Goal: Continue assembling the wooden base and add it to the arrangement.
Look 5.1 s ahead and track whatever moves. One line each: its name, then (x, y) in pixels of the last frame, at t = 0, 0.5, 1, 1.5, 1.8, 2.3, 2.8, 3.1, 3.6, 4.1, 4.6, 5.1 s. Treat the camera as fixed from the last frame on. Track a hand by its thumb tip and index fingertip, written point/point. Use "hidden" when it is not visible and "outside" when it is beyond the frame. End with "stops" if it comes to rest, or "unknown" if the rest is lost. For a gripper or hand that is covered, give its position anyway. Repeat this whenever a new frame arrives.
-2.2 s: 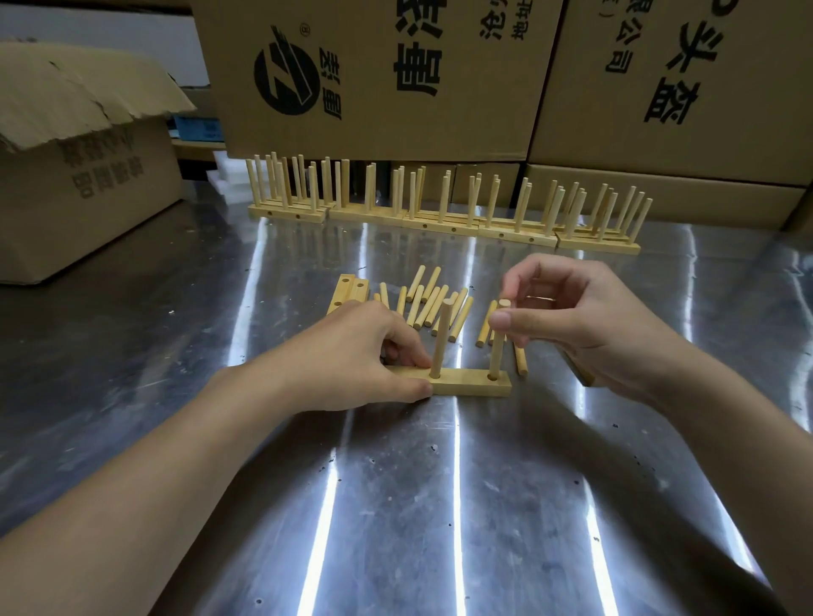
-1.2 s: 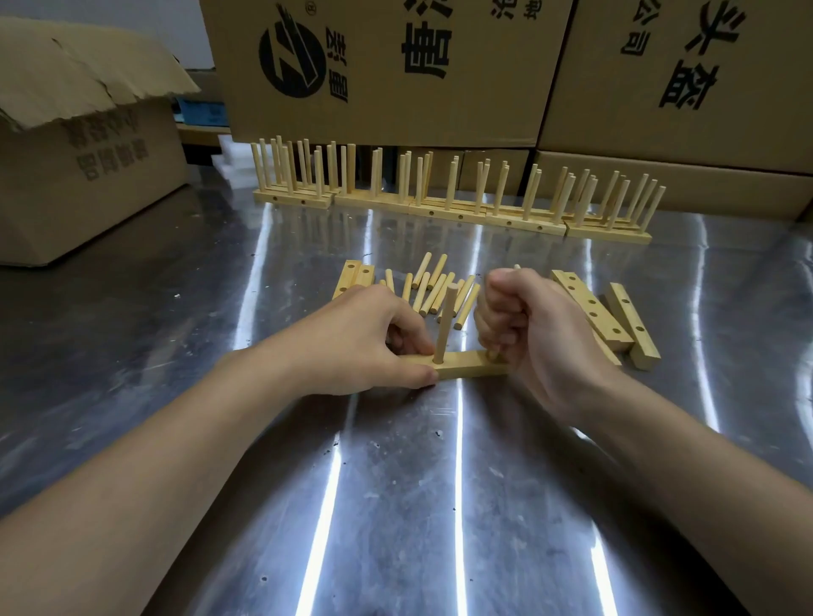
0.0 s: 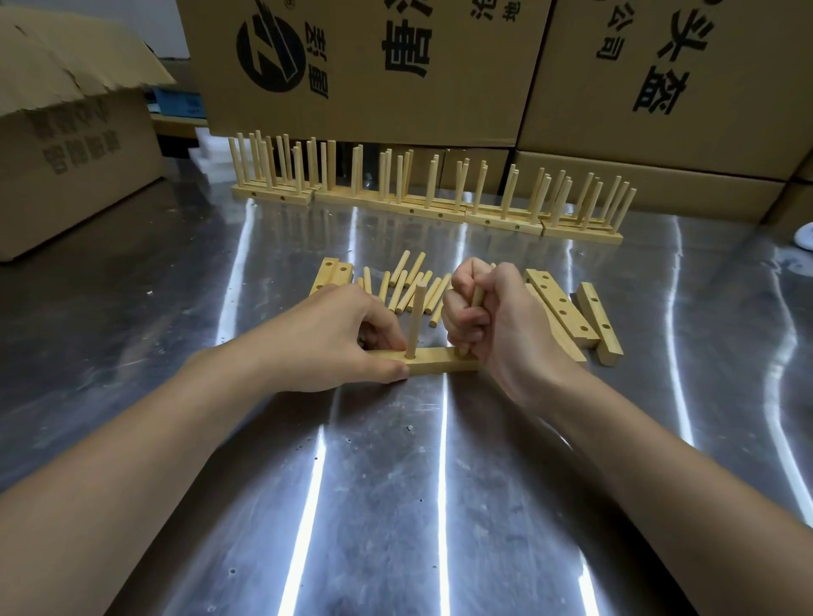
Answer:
wooden base bar with upright pegs: (417, 362) (409, 362) (417, 387) (418, 390) (417, 389) (417, 387) (416, 383) (421, 353) (418, 350) stops
wooden dowel: (478, 300) (473, 310) (577, 242) hidden hidden hidden hidden hidden hidden (468, 309) (461, 312) (461, 312)
wooden dowel: (443, 303) (443, 303) (443, 303) (443, 303) (443, 303) (443, 303) (443, 303) (443, 303) (443, 303) (443, 303) (424, 294) (471, 251)
left hand: (411, 369)/(401, 370) (425, 351)/(428, 346) (430, 348)/(424, 336) (433, 343)/(426, 338) (424, 348)/(421, 342) (412, 359)/(407, 348) (383, 353)/(404, 306) (384, 359)/(379, 343) (381, 343)/(366, 341) (382, 348)/(368, 338) stops
right hand: (476, 286)/(475, 296) (473, 276)/(459, 304) (562, 245)/(545, 272) (512, 274)/(509, 299) (512, 275)/(508, 299) (510, 277)/(507, 301) (509, 279)/(506, 302) (500, 293)/(509, 315) (501, 299)/(503, 308) (464, 267)/(463, 272) (411, 313)/(432, 282) (460, 307)/(472, 198)

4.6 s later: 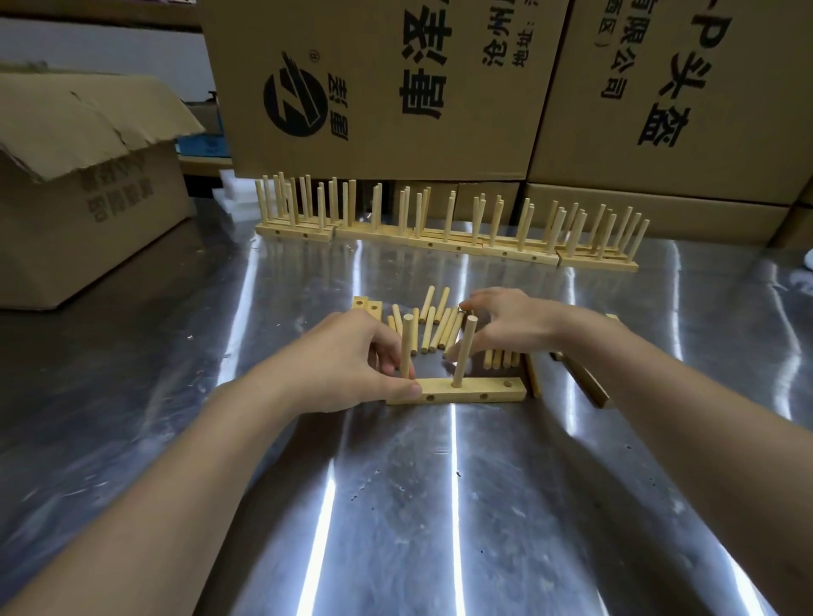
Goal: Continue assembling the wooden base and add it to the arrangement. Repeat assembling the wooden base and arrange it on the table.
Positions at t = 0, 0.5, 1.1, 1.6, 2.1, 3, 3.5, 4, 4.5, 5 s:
wooden dowel: (457, 333) (510, 295) (508, 331) (543, 353) (537, 357) hidden hidden hidden hidden hidden
left hand: (424, 391)/(413, 380) (424, 389)/(415, 381) (426, 388)/(418, 379) (429, 389)/(419, 380) (428, 389)/(421, 381) (425, 391)/(411, 385) (426, 408)/(416, 385) unknown
right hand: (445, 352)/(459, 318) (498, 347)/(506, 243) (540, 361)/(532, 344) (573, 327)/(558, 331) (556, 329)/(543, 333) (491, 350)/(537, 333) (490, 350)/(527, 349) unknown

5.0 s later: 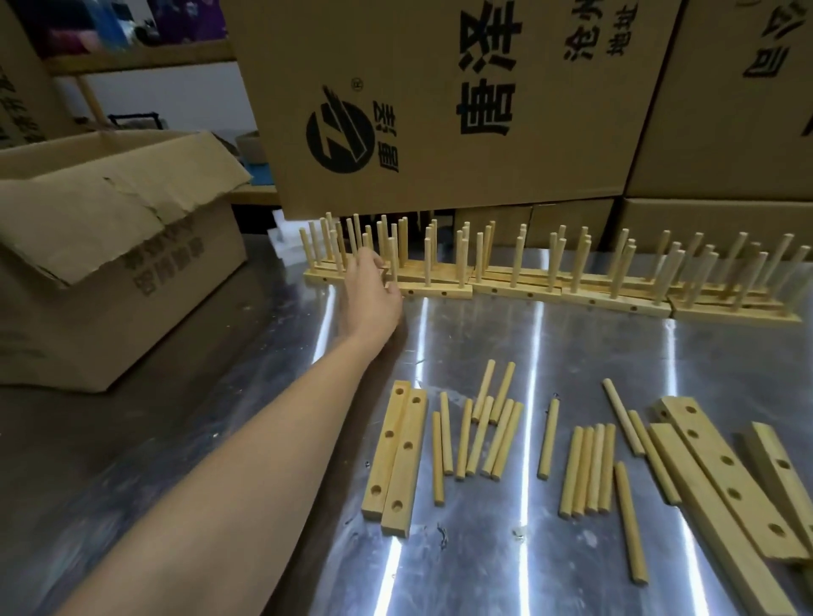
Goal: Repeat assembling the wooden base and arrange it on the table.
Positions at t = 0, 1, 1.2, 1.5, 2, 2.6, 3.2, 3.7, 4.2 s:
wooden bar with drilled holes: (715, 514) (715, 514) (715, 514) (715, 514) (715, 514) (699, 494) (710, 506) (554, 487) (555, 501)

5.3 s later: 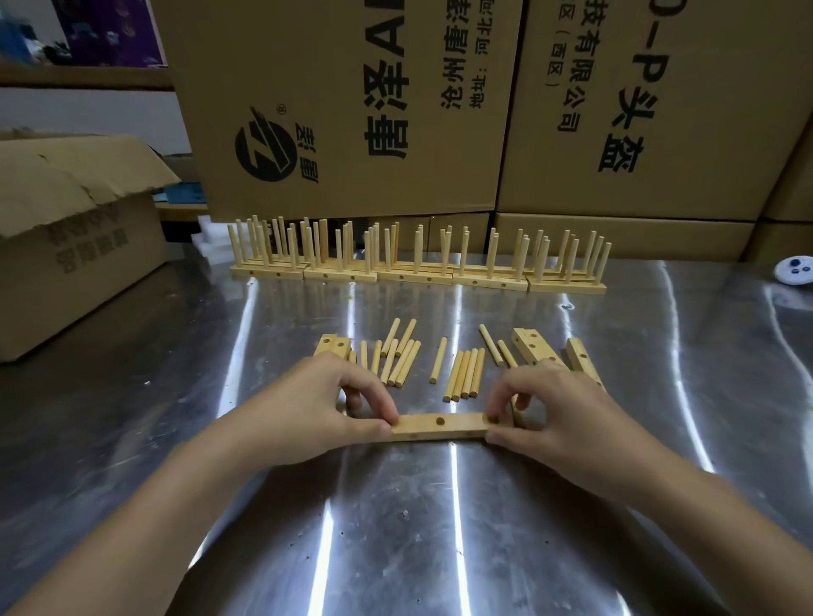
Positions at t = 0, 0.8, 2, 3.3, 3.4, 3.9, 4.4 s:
wooden bar with drilled holes: (440, 425) (429, 426) (428, 426) (410, 416) (411, 414) (414, 417) (427, 402)
wooden dowel: (517, 414) (510, 397) (481, 381) (482, 377) (481, 375) (465, 361) (461, 367)
left hand: (394, 426)/(397, 420) (384, 393)/(386, 399) (384, 455)/(383, 422) (432, 340)/(461, 310) (428, 336)/(461, 305) (451, 354)/(464, 297) (442, 348)/(464, 307)
right hand: (485, 432)/(494, 420) (525, 389)/(536, 405) (489, 393)/(488, 383) (466, 370)/(466, 390) (465, 364)/(470, 390) (472, 356)/(464, 401) (473, 355)/(482, 414)

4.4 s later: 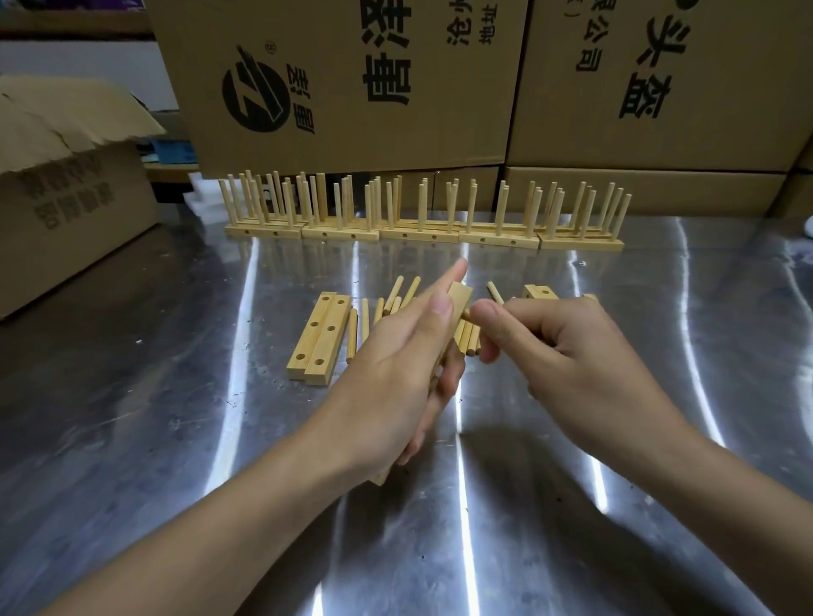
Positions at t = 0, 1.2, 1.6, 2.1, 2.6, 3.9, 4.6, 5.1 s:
wooden bar with drilled holes: (432, 356) (448, 342) (424, 332) (433, 345) (437, 338) (369, 404) (381, 421) (373, 424)
wooden dowel: (470, 315) (472, 327) (477, 322) (463, 337) (451, 351) (453, 347) (481, 451) (485, 420)
wooden dowel: (412, 319) (412, 319) (412, 319) (412, 319) (412, 319) (412, 319) (412, 319) (437, 249)
left hand: (448, 294)/(473, 250) (479, 406)/(505, 258) (452, 373)/(477, 243) (449, 399)/(506, 280) (523, 382)/(477, 297) (405, 335)/(432, 332) (448, 387)/(480, 392) (446, 366)/(468, 370)
right hand: (484, 301)/(492, 367) (493, 361)/(496, 370) (460, 329)/(471, 362) (469, 325)/(504, 393) (439, 367)/(456, 388) (522, 340)/(534, 328) (394, 335)/(411, 280) (425, 273)/(437, 205)

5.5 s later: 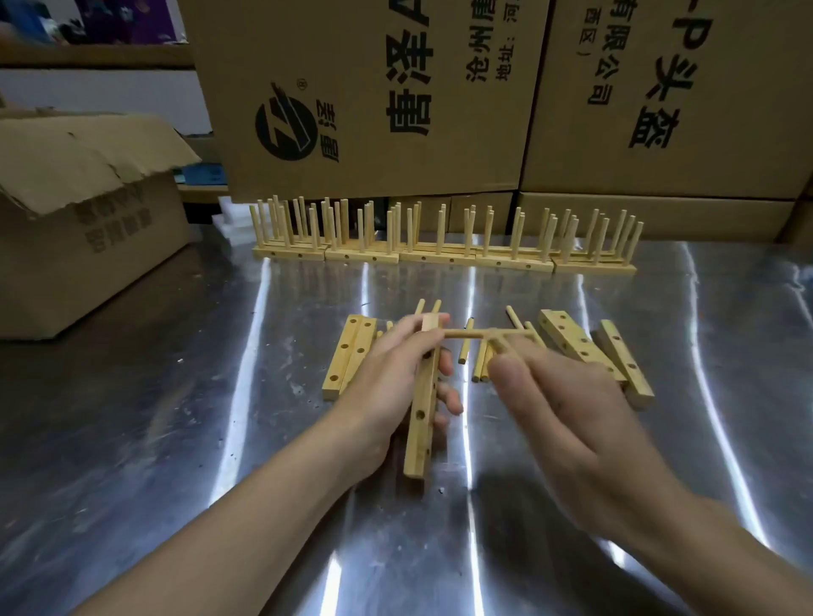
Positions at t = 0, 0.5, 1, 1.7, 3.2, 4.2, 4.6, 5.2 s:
wooden bar with drilled holes: (423, 396) (427, 400) (443, 399) (438, 371) (433, 379) (417, 382) (421, 389) (415, 341)
wooden dowel: (488, 334) (518, 358) (541, 377) (514, 342) (513, 321) (483, 316) (491, 325) (418, 251)
wooden dowel: (499, 345) (477, 394) (463, 427) (485, 393) (494, 396) (479, 388) (476, 395) (458, 300)
left hand: (440, 329)/(460, 320) (461, 332)/(500, 319) (477, 336)/(514, 315) (452, 321)/(486, 298) (437, 278)/(474, 318) (413, 287)/(457, 328) (420, 292)/(460, 333) (390, 287)/(431, 296)
right hand: (498, 363)/(514, 415) (485, 383)/(493, 413) (473, 416)/(483, 438) (489, 382)/(498, 420) (468, 384)/(486, 427) (476, 396)/(472, 399) (483, 362)/(473, 435) (452, 406)/(458, 408)

